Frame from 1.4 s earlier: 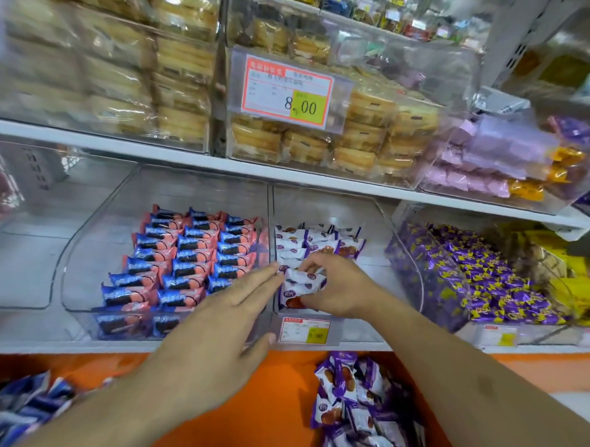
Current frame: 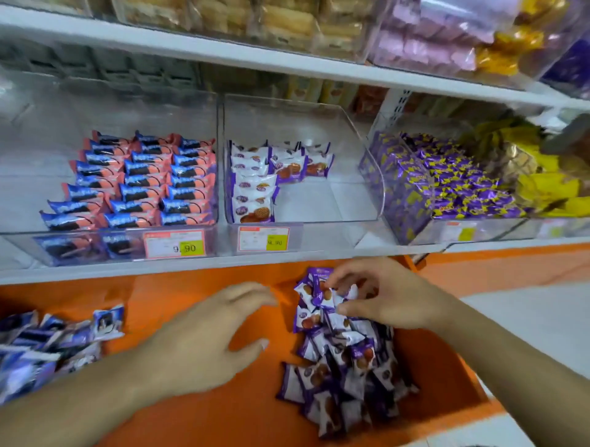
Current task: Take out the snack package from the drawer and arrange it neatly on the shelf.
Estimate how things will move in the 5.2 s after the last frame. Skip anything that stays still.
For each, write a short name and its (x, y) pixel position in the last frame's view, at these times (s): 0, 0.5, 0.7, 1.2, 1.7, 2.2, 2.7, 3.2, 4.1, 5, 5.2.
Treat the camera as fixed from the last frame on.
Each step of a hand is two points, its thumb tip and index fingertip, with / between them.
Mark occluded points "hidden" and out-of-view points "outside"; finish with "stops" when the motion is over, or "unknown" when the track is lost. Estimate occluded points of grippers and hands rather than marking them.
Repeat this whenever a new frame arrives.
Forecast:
purple and white snack packet: (293, 382) (299, 358) (292, 357) (238, 356) outside (34, 205) (56, 211) (87, 218) (172, 226) (270, 177) (265, 191)
purple and white snack packet: (347, 338) (347, 338) (343, 339) (325, 313) (205, 244) (198, 227) (217, 214) (209, 252) (214, 261) (278, 202) (281, 210)
right hand: (336, 308)/(329, 288) (344, 352)/(338, 324) (345, 340)/(344, 332) (329, 313)/(336, 313) (197, 235)/(221, 243) (171, 237)/(203, 228) (202, 251)/(228, 206) (204, 255)/(203, 201) (207, 280)/(195, 193) (278, 204)/(270, 172) (284, 215)/(273, 188)

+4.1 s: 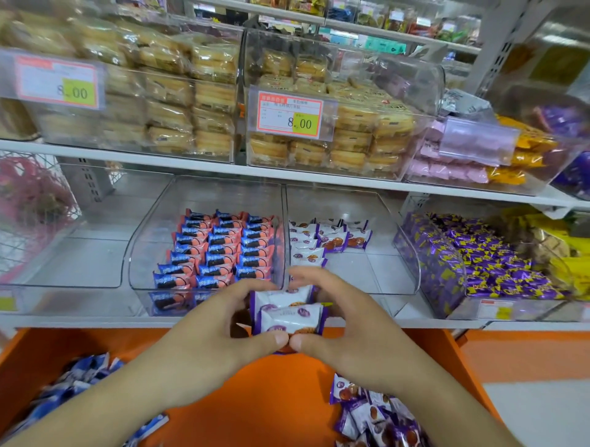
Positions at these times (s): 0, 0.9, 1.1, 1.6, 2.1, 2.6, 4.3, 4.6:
purple and white snack packet: (281, 299) (325, 256) (321, 267) (313, 279) (309, 279) (302, 278) stops
purple and white snack packet: (290, 323) (327, 273) (329, 279) (323, 286) (315, 286) (305, 287) stops
left hand: (286, 335)/(284, 293) (285, 291)/(291, 238) (284, 292)/(290, 239) (286, 290)/(287, 237) (286, 291)/(290, 240) (284, 290)/(291, 240) (349, 375)/(345, 351) (347, 363)/(343, 359)
right hand: (291, 338)/(287, 274) (329, 276)/(323, 250) (334, 286)/(325, 262) (329, 284)/(319, 273) (320, 289)/(320, 276) (311, 289)/(310, 278) (373, 389)/(370, 346) (358, 380)/(360, 350)

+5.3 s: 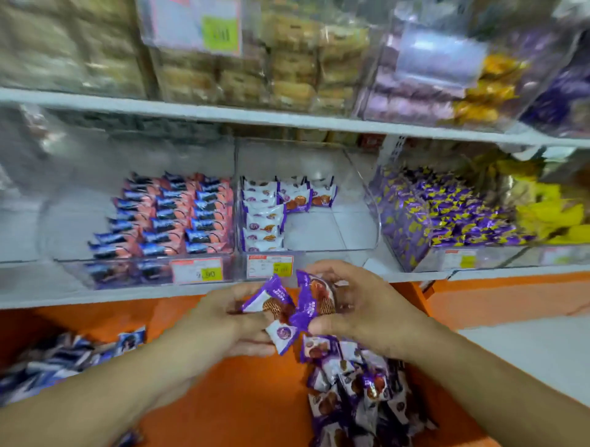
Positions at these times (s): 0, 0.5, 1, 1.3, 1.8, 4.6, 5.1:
purple and white snack packet: (274, 313) (184, 248) (196, 242) (210, 259) (216, 258) (301, 208) (297, 208)
purple and white snack packet: (314, 300) (241, 254) (257, 249) (256, 254) (245, 270) (300, 218) (299, 219)
left hand: (271, 324)/(279, 300) (201, 258)/(199, 248) (197, 239)/(202, 226) (205, 249)/(213, 250) (236, 276)/(240, 256) unknown
right hand: (306, 329)/(303, 278) (242, 273)/(244, 220) (254, 254)/(260, 218) (268, 257)/(262, 225) (251, 268)/(252, 250) (299, 220)/(298, 199) (334, 292)/(327, 268)

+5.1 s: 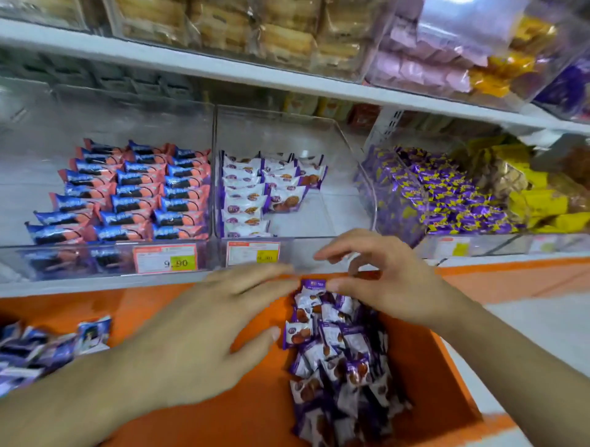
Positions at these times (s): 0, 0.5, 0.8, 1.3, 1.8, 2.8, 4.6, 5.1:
purple and white snack packet: (299, 334) (300, 326) (296, 330) (254, 327) (156, 269) (210, 248) (288, 215) (287, 210)
purple and white snack packet: (333, 335) (333, 330) (329, 337) (320, 311) (208, 257) (241, 262) (287, 227) (286, 221)
right hand: (326, 284)/(319, 257) (328, 346)/(324, 309) (330, 346)/(320, 319) (327, 302)/(304, 286) (213, 242)/(220, 218) (231, 283)/(236, 235) (296, 218)/(295, 188) (358, 354)/(347, 328)

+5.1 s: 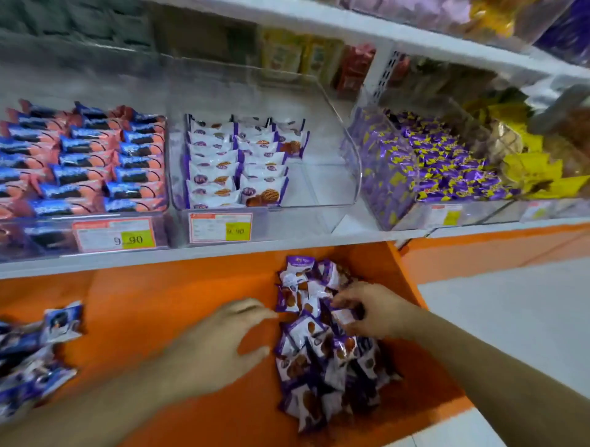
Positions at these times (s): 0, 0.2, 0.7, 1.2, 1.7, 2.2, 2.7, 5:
purple and white snack packet: (294, 367) (288, 365) (279, 361) (199, 260) (166, 233) (276, 162) (275, 167) (264, 194)
purple and white snack packet: (322, 344) (322, 344) (324, 335) (239, 254) (180, 241) (285, 178) (283, 181) (275, 219)
right hand: (344, 330)/(332, 304) (339, 352)/(331, 324) (326, 327)/(322, 308) (256, 247)/(273, 234) (183, 232)/(196, 219) (350, 157)/(364, 141) (292, 172)/(286, 128) (326, 273)/(319, 261)

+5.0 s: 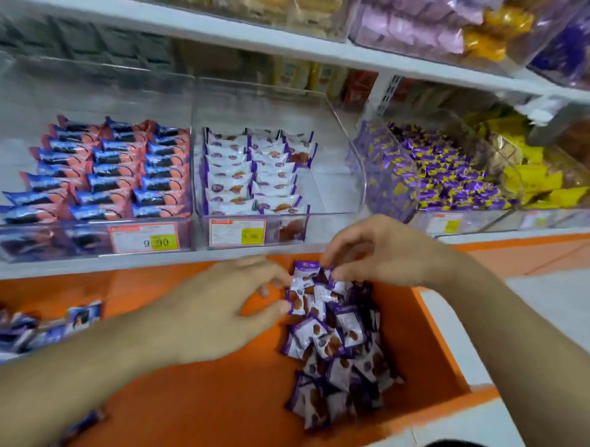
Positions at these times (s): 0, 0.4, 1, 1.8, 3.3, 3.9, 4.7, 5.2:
purple and white snack packet: (295, 343) (296, 341) (297, 340) (126, 195) (147, 171) (149, 178) stops
purple and white snack packet: (349, 327) (350, 327) (342, 308) (157, 215) (289, 197) (291, 208) (291, 215) (280, 215)
right hand: (332, 275)/(326, 265) (352, 341)/(339, 310) (341, 309)/(342, 303) (205, 208)/(199, 203) (299, 202)/(292, 194) (299, 200)/(293, 200) (293, 210)/(288, 209) (290, 210)/(290, 206)

